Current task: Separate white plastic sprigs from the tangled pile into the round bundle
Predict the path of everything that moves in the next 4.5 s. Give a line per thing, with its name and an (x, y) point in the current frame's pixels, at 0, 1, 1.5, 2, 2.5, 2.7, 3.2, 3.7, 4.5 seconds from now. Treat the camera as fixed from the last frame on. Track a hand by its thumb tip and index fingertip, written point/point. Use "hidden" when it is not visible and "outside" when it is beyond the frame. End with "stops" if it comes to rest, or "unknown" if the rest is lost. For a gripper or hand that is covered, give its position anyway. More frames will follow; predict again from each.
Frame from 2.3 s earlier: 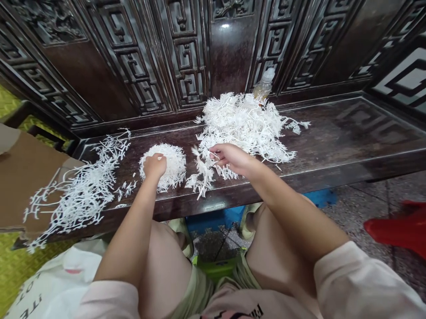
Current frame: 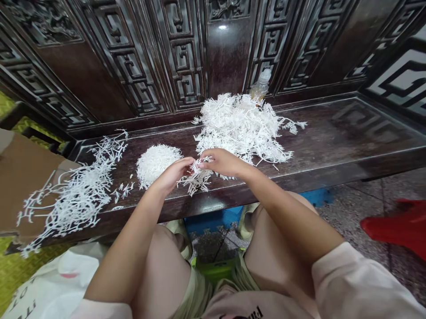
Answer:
white plastic branched sprig: (199, 175) (201, 175) (201, 177) (218, 205) (222, 206) (229, 212) (227, 213) (242, 212) (209, 199)
left hand: (195, 161)/(196, 165) (200, 168)/(197, 167) (200, 166)/(203, 170) (204, 172)/(202, 179) (202, 173)/(191, 182) (200, 175)/(191, 185) (209, 172)/(212, 180) (207, 182)/(205, 187) (166, 163)/(167, 162)
right hand: (200, 165)/(199, 164) (202, 167)/(204, 168) (202, 170)/(200, 170) (214, 180)/(220, 182) (219, 183)/(232, 178) (222, 185)/(233, 183) (213, 182)/(223, 184) (214, 183)/(221, 186) (206, 178)/(216, 181)

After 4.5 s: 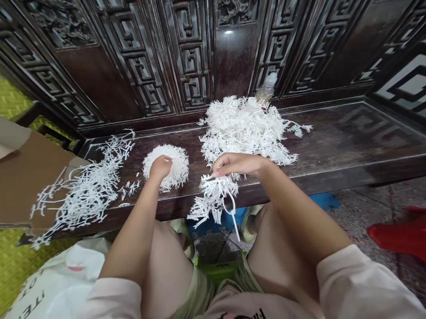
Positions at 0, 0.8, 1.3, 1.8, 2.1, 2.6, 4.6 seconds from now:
white plastic branched sprig: (216, 198) (238, 202) (241, 203) (234, 191) (229, 188) (207, 190) (245, 188)
left hand: (173, 162)/(174, 161) (214, 174)/(216, 180) (213, 172)/(212, 178) (213, 159)/(213, 163) (197, 151)/(195, 153) (172, 164)/(170, 162) (166, 154)/(164, 159)
right hand: (214, 176)/(223, 180) (216, 175)/(220, 179) (216, 174)/(220, 178) (217, 162)/(223, 169) (221, 158)/(231, 164) (208, 179)/(207, 183) (227, 157)/(227, 162)

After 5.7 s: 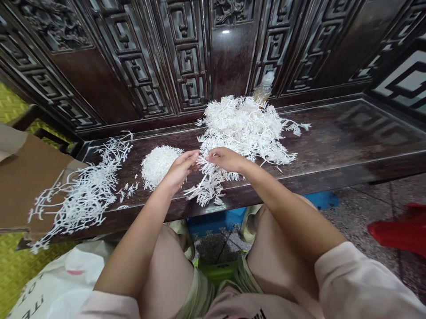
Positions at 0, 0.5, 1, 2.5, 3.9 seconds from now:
white plastic branched sprig: (210, 180) (215, 173) (214, 166) (203, 165) (213, 169)
left hand: (200, 156)/(201, 151) (211, 170)/(211, 170) (199, 154)/(204, 159) (192, 157)/(196, 152) (192, 160)/(201, 163)
right hand: (205, 158)/(208, 163) (209, 151)/(211, 155) (226, 140)/(225, 144) (200, 159)/(199, 156) (210, 147)/(210, 150)

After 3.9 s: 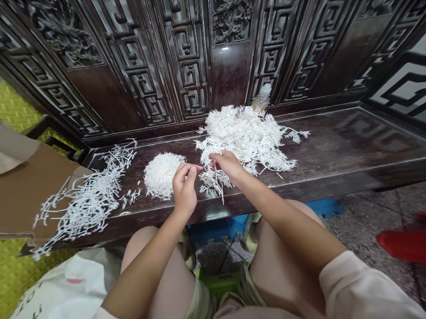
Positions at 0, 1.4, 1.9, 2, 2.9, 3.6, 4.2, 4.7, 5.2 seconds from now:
white plastic branched sprig: (214, 175) (208, 170) (213, 161) (212, 161) (206, 159) (215, 186) (200, 196) (201, 192) (199, 196)
left hand: (194, 167)/(202, 170) (200, 163)/(202, 169) (211, 166)/(212, 182) (211, 166)/(214, 181) (208, 171)/(213, 179) (201, 169)/(195, 182) (194, 169)/(196, 173) (183, 155)/(187, 177) (194, 164)/(196, 172)
right hand: (211, 155)/(211, 157) (203, 158)/(206, 163) (213, 147)/(220, 155) (213, 147)/(219, 155) (206, 149)/(210, 158) (216, 162)/(214, 163) (244, 165)/(231, 173) (211, 147)/(204, 160) (196, 175)/(197, 169)

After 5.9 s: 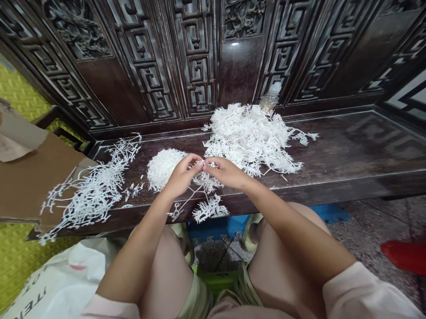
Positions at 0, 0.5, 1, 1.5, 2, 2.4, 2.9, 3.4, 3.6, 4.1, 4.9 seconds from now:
white plastic branched sprig: (203, 191) (208, 194) (213, 186) (219, 184) (212, 184) (212, 187) (217, 190) (217, 190) (217, 191) (217, 190) (216, 169)
left hand: (203, 162)/(205, 162) (205, 166)/(201, 176) (207, 168)/(202, 176) (204, 163)/(203, 172) (188, 157)/(190, 159) (184, 158)/(187, 159) (209, 167)/(205, 172) (206, 169)/(210, 166) (205, 170)/(208, 173) (207, 170)/(202, 177) unknown
right hand: (204, 166)/(205, 172) (205, 172)/(208, 180) (211, 171)/(212, 178) (221, 157)/(226, 162) (212, 165)/(210, 170) (209, 169)/(205, 175) (211, 166)/(216, 174) (210, 167)/(212, 174) (210, 168)/(212, 175) (213, 171)/(218, 175) (222, 155)/(222, 161)

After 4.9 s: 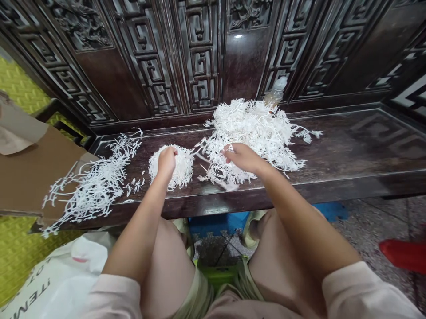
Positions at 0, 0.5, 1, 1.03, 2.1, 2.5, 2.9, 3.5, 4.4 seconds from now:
white plastic branched sprig: (218, 165) (216, 182) (212, 185) (212, 185) (213, 185) (217, 181) (225, 163) (209, 184) (212, 186)
right hand: (225, 151)/(225, 157) (220, 166)/(217, 163) (215, 164)/(215, 164) (214, 163)/(214, 165) (214, 165)/(213, 168) (212, 158)/(213, 161) (224, 144)/(224, 149) (215, 165)/(218, 164) (214, 169)/(214, 169)

